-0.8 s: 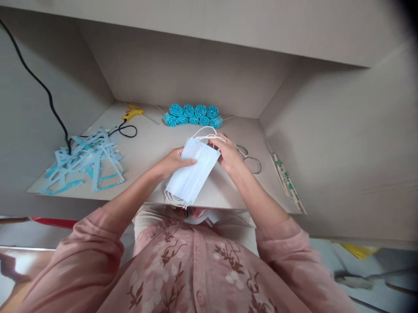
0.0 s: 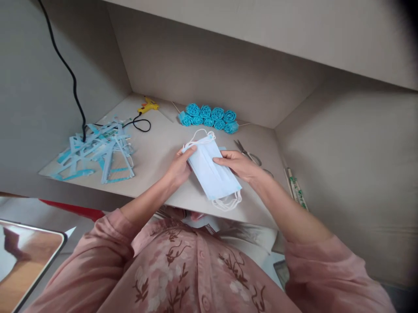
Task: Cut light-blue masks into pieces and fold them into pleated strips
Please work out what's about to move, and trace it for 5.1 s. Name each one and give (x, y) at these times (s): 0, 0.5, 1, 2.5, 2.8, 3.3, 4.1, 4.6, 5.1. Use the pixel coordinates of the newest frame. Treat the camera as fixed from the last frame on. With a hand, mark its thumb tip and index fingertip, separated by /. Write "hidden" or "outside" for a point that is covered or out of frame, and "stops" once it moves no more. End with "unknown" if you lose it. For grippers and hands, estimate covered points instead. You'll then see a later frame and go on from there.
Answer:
stack of light-blue face masks: (212, 169) (233, 178) (234, 185) (219, 181) (217, 179) (217, 178) (219, 178) (225, 178) (227, 177)
white-handled scissors: (247, 154) (247, 154) (247, 154) (247, 154) (246, 156) (249, 147) (223, 198) (224, 193) (226, 192)
left hand: (199, 147)/(198, 146) (192, 151)/(197, 157) (209, 180)/(205, 184) (206, 165)/(199, 173) (203, 164)/(196, 171) (199, 164)/(196, 170) (204, 164)/(203, 171) (211, 170)/(207, 172) (216, 171)/(215, 161)
right hand: (212, 161)/(212, 162) (230, 172)/(231, 175) (228, 183)/(239, 183) (229, 170)/(223, 167) (252, 158)/(250, 154) (248, 148)/(248, 146) (220, 198)/(209, 193) (219, 196)/(209, 188) (224, 196)/(213, 187)

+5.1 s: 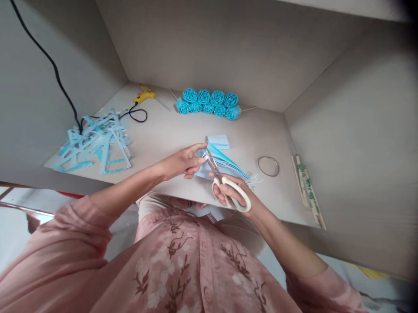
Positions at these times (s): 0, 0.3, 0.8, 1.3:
white-handled scissors: (222, 181) (224, 179) (223, 177) (221, 173)
left hand: (210, 159)/(211, 149) (210, 159)/(210, 139) (211, 161)/(205, 171) (208, 161)/(208, 169)
right hand: (218, 185)/(209, 176) (222, 186)/(211, 176) (221, 183)/(210, 174) (220, 169)/(208, 171)

